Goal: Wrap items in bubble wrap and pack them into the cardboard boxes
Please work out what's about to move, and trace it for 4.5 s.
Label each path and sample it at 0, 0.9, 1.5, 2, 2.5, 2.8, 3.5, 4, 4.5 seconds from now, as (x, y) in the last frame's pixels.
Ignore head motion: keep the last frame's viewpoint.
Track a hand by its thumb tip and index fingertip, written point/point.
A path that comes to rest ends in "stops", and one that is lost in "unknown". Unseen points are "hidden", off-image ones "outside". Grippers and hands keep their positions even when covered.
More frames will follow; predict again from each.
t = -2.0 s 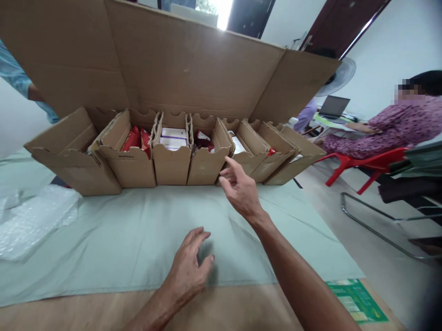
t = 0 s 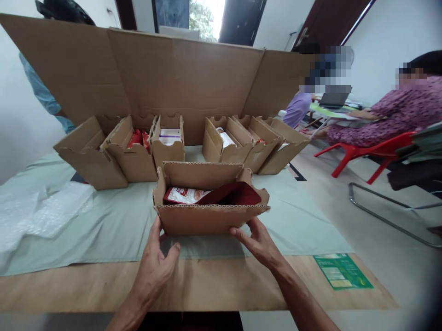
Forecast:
cardboard bin with maroon packets: (207, 201) (204, 187) (200, 177) stops
small bubble wrap sheet: hidden hidden (64, 198) (145, 228) (199, 263) (203, 269) (189, 233) (191, 235) (185, 259)
left hand: (175, 237)/(162, 213) (175, 223)/(165, 198) (77, 199)/(74, 191) (141, 247)/(154, 244) (178, 259)/(187, 236) (170, 245)/(177, 238) (161, 236)/(164, 228) (164, 240)/(170, 218) (148, 254)/(161, 240)
right hand: (231, 225)/(232, 213) (225, 209)/(228, 204) (230, 209)/(230, 205) (216, 222)/(212, 221) (217, 277)/(212, 252) (238, 262)/(227, 266) (215, 231)/(212, 226) (224, 249)/(216, 259) (216, 296)/(205, 293)

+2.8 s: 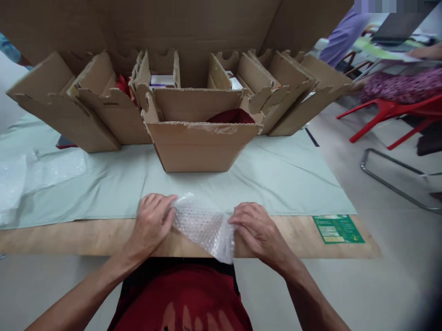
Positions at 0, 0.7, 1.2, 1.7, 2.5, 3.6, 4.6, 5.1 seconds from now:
small bubble wrap sheet: (202, 226) (190, 194) (190, 196) (184, 218) (185, 220) (191, 209) (193, 213) (195, 201)
left hand: (170, 205)/(176, 199) (161, 197)/(164, 190) (164, 201)/(168, 180) (147, 213)/(158, 201) (139, 213)/(138, 211) (176, 208)/(176, 188) (165, 250)/(176, 217) (155, 198)/(154, 190)
right hand: (239, 221)/(227, 225) (217, 193)/(214, 189) (225, 210)/(217, 218) (214, 249)/(204, 246) (226, 196)/(227, 190) (202, 207)/(202, 185) (243, 235)/(232, 235) (233, 193)/(231, 194)

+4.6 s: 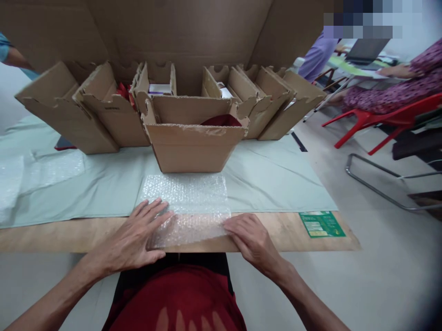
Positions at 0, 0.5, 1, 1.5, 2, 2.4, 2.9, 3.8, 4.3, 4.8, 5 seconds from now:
small bubble wrap sheet: (188, 210) (190, 199) (188, 203) (194, 231) (182, 206) (183, 204) (185, 211) (182, 225) (215, 212) (224, 118) (195, 142)
left hand: (161, 246)/(172, 214) (152, 196)/(152, 189) (149, 197)/(150, 183) (181, 196)/(190, 186) (174, 233)/(174, 206) (170, 220)/(172, 202) (173, 234)/(179, 225) (182, 226)/(185, 217) (174, 180)/(176, 158) (166, 154)/(174, 151) (166, 154)/(174, 150)
right hand: (234, 228)/(224, 229) (225, 191)/(224, 192) (223, 200)/(223, 201) (209, 259)/(207, 233) (205, 218)/(198, 203) (205, 230)/(194, 218) (202, 226)/(194, 223) (198, 227)/(198, 211) (221, 203)/(221, 200) (234, 110)/(227, 111) (211, 135)/(205, 138)

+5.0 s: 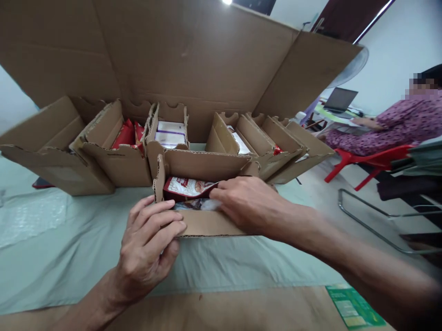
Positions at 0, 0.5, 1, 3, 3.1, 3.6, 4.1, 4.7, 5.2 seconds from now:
cardboard bin with maroon packets: (207, 195) (208, 194) (206, 196) (243, 217) (242, 204) (231, 190) (214, 170) (207, 153) (207, 152)
cardboard bin with white and purple packs: (168, 135) (168, 135) (168, 135) (168, 135) (168, 135) (168, 135) (168, 135) (168, 135) (165, 148)
small bubble wrap sheet: (206, 204) (198, 204) hidden hidden hidden hidden (203, 168) (203, 168) hidden
left hand: (172, 229)/(184, 228) (170, 229)/(182, 223) (174, 207)/(159, 176) (198, 210)/(186, 180) (198, 197)/(187, 169) (216, 209)/(205, 178) (188, 193)/(187, 180) (193, 197)/(185, 183) unknown
right hand: (226, 199)/(218, 200) (208, 204)/(199, 203) (245, 215)/(244, 187) (247, 254)/(247, 228) (259, 243)/(253, 216) (237, 224)/(244, 209) (218, 198)/(226, 200) (202, 194)/(199, 182) (169, 155)/(165, 145)

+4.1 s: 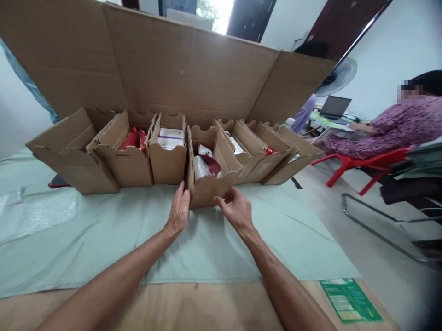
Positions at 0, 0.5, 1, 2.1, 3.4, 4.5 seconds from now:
cardboard bin with maroon packets: (210, 169) (206, 155) (203, 134) stops
cardboard bin with white and purple packs: (168, 151) (168, 151) (168, 149) (196, 212) (185, 187) (185, 187)
right hand: (215, 195)/(222, 197) (200, 192)/(197, 181) (170, 155)/(167, 148) (221, 232)/(223, 221) (213, 214)/(216, 207) (212, 214)/(216, 208)

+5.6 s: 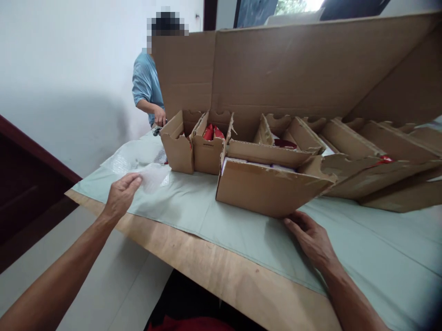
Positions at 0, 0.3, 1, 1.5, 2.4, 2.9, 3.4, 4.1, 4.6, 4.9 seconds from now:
small bubble wrap sheet: (153, 177) (192, 208) (231, 242) (241, 254) (264, 253) (257, 259) (254, 259) (252, 258) (247, 255) (256, 260)
left hand: (143, 178)/(145, 178) (184, 200)/(191, 203) (199, 236)/(202, 228) (199, 229)/(205, 221) (229, 236)/(236, 237) (215, 265)/(225, 256) (221, 251)/(226, 249) (243, 265)/(238, 229) (242, 256)/(238, 225) (236, 269)/(241, 242)
right hand: (285, 218)/(282, 211) (299, 252)/(290, 245) (315, 288)/(308, 277) (283, 261)/(274, 257) (309, 266)/(300, 266) (341, 281)/(329, 275) (303, 260)/(295, 241) (276, 267)/(281, 242) (258, 253)/(261, 230) (302, 279)/(298, 258)

